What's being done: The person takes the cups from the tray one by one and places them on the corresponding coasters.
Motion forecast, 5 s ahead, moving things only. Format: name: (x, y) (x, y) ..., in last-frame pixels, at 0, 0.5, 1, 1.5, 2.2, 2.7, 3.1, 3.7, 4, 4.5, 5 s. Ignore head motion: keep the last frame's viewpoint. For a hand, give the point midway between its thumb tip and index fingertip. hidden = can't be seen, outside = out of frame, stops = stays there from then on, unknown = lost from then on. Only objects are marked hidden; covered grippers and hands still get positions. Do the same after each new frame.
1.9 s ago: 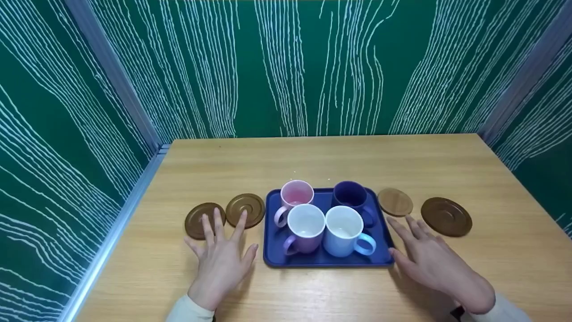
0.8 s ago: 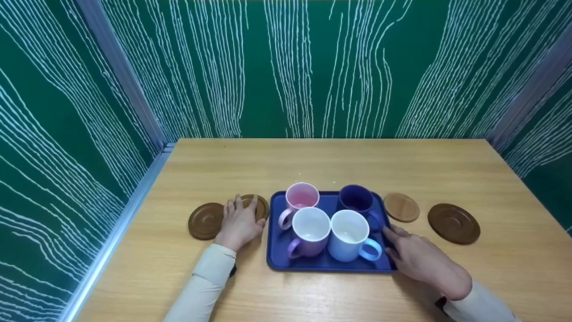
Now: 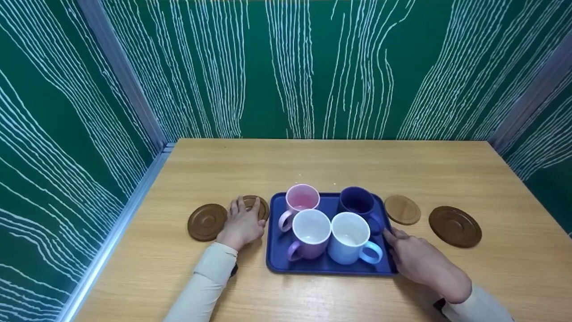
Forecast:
dark brown round coaster: (250, 210) (250, 207) (250, 200) (249, 194) (256, 186) (261, 181) (269, 179) (272, 176) (276, 175) (281, 172) (287, 172)

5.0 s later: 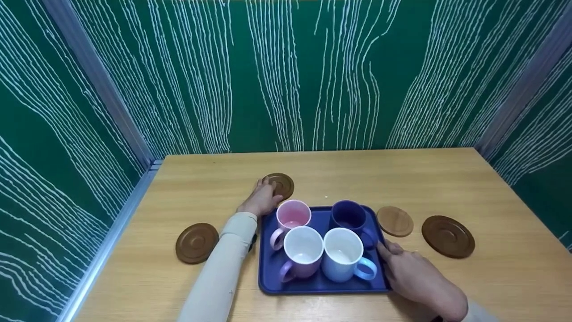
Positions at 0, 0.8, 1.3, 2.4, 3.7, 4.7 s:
left hand: (290, 187) (294, 188) (287, 177) (272, 218) (280, 249) (280, 249)

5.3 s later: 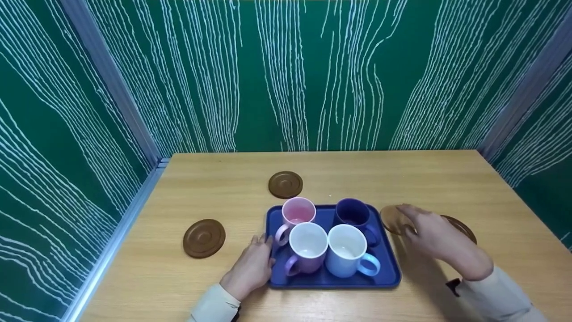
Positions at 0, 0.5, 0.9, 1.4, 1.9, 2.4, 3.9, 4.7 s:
light wooden round coaster: (398, 220) (398, 220) (399, 220) (398, 220) (397, 216) (396, 209) (378, 188) (362, 184)
right hand: (411, 216) (401, 215) (397, 217) (397, 217) (396, 212) (396, 205) (378, 187) (362, 184)

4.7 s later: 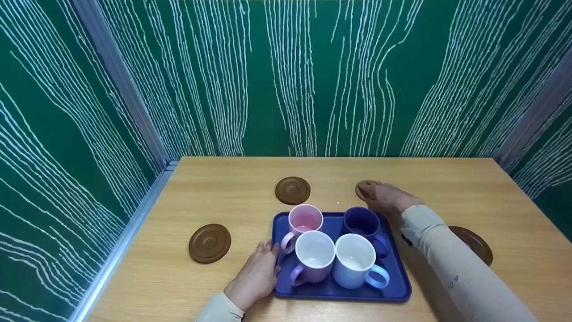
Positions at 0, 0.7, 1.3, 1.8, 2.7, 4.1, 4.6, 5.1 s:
right hand: (371, 191) (364, 191) (365, 188) (376, 179) (399, 205) (400, 253) stops

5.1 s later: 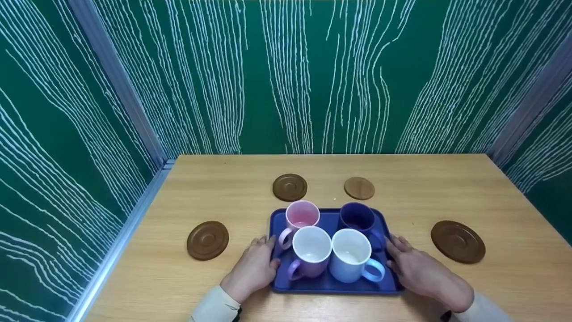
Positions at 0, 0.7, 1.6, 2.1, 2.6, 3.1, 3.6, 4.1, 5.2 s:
dark brown round coaster: (207, 241) (207, 241) (208, 239) (211, 233) (219, 218) (223, 203) (226, 195) (227, 192) (228, 189)
left hand: (288, 246) (251, 219) (233, 232) (236, 227) (241, 213) (244, 200) (247, 193) (249, 190) (251, 187)

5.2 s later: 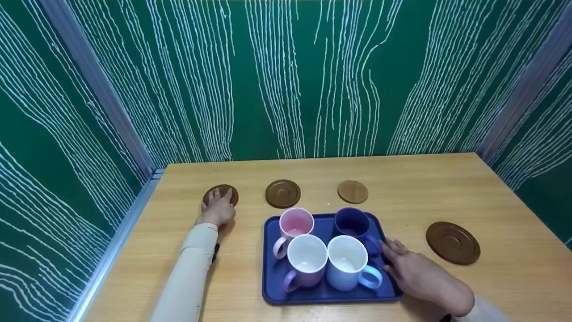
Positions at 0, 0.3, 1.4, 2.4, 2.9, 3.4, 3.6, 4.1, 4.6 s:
left hand: (243, 195) (243, 189) (273, 230) (285, 255) stops

